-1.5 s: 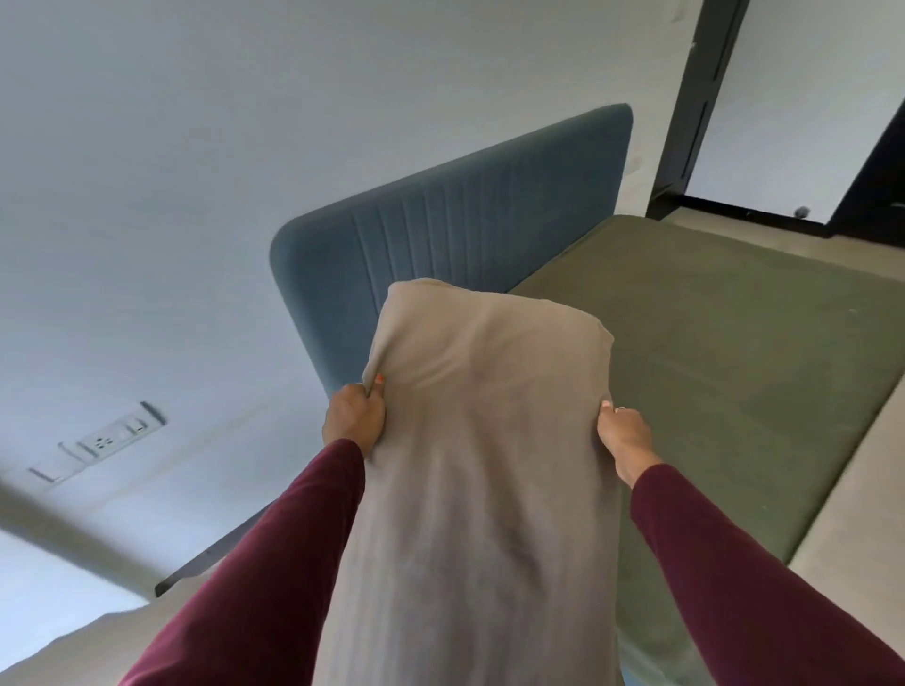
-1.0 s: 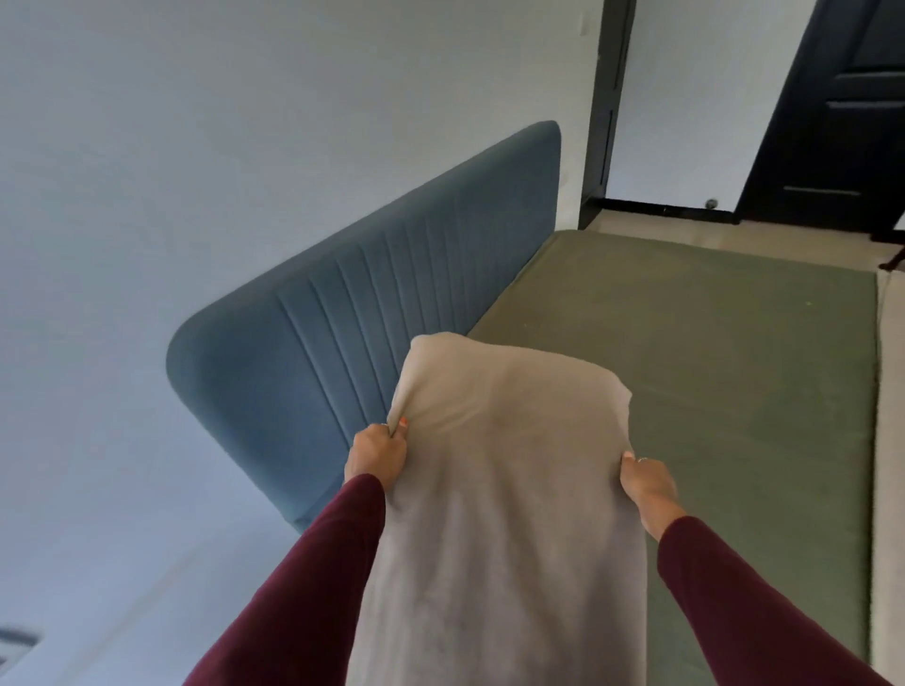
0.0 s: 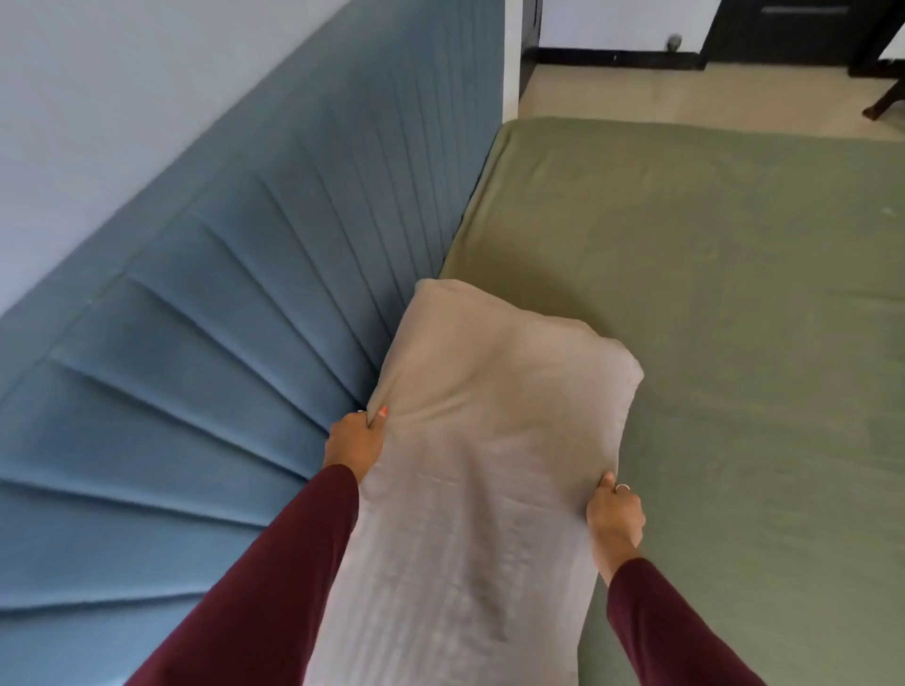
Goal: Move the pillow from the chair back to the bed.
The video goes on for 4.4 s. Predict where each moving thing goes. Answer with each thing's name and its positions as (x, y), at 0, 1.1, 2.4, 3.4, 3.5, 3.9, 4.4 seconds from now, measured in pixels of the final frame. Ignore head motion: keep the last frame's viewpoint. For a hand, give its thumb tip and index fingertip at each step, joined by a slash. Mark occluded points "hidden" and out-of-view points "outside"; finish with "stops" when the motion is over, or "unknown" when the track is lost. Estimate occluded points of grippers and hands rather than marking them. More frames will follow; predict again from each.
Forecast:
beige pillow: (478, 502) (456, 525) hidden hidden hidden hidden hidden
left hand: (381, 405)/(373, 436) (413, 619)/(400, 574) unknown
right hand: (615, 478)/(609, 495) (537, 593)/(575, 564) unknown

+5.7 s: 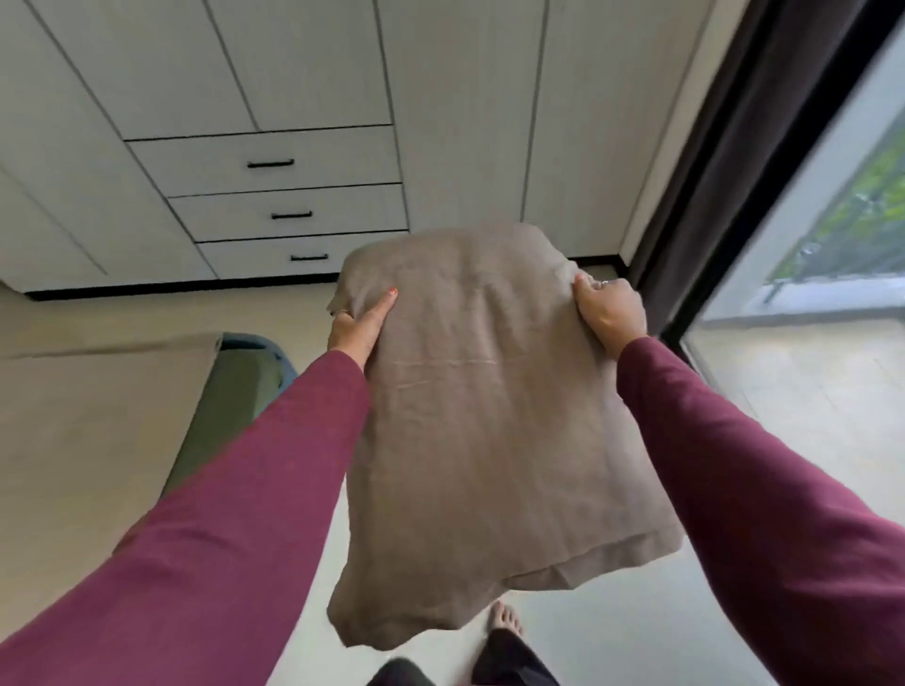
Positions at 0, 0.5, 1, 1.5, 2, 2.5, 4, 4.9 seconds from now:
beige pillow: (488, 424) (381, 311) (315, 242) (285, 189) (200, 184) (116, 170) outside outside
left hand: (394, 281)/(365, 304) (259, 201)/(253, 236) (187, 157)/(192, 188) (163, 141)/(171, 175) (71, 154)/(82, 182) outside outside outside
right hand: (579, 272)/(585, 293) (408, 175)/(416, 201) (322, 123)/(334, 143) (265, 94)/(279, 114) (167, 106)/(185, 123) (63, 113)/(86, 128) outside outside

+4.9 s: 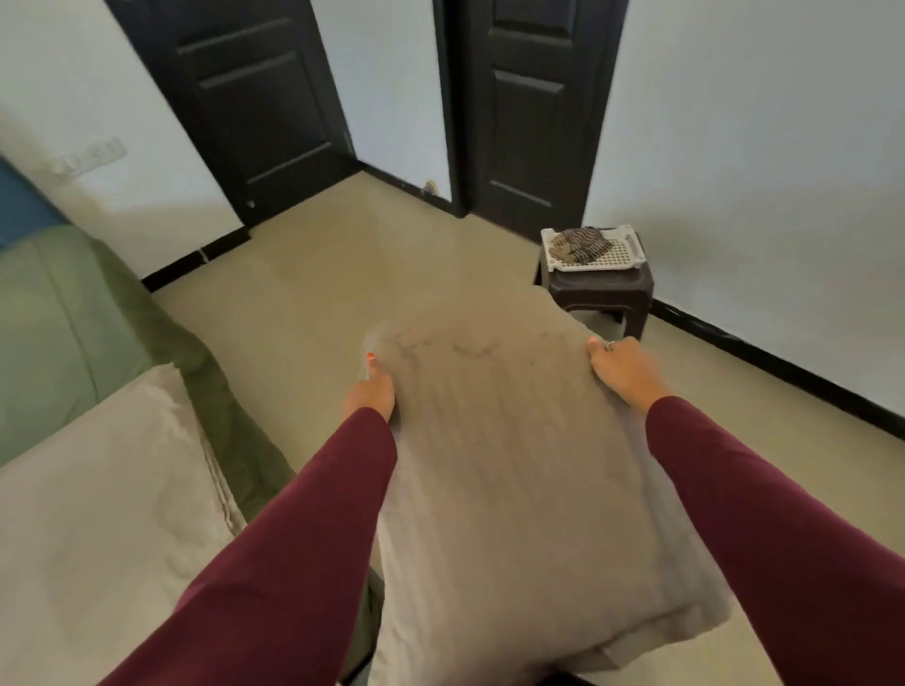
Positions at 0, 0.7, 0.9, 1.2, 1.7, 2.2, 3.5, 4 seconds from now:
beige pillow: (516, 488) (348, 307) (302, 277) (259, 228) (183, 190) (103, 183) outside outside
left hand: (374, 356)/(375, 392) (201, 257)/(211, 295) (156, 238)/(169, 275) (118, 206)/(136, 243) (59, 188)/(80, 224) outside/(11, 223) outside outside
right hand: (592, 339)/(596, 361) (361, 189)/(370, 206) (306, 170)/(315, 182) (247, 142)/(258, 154) (144, 118)/(162, 129) (55, 122)/(74, 136) outside outside

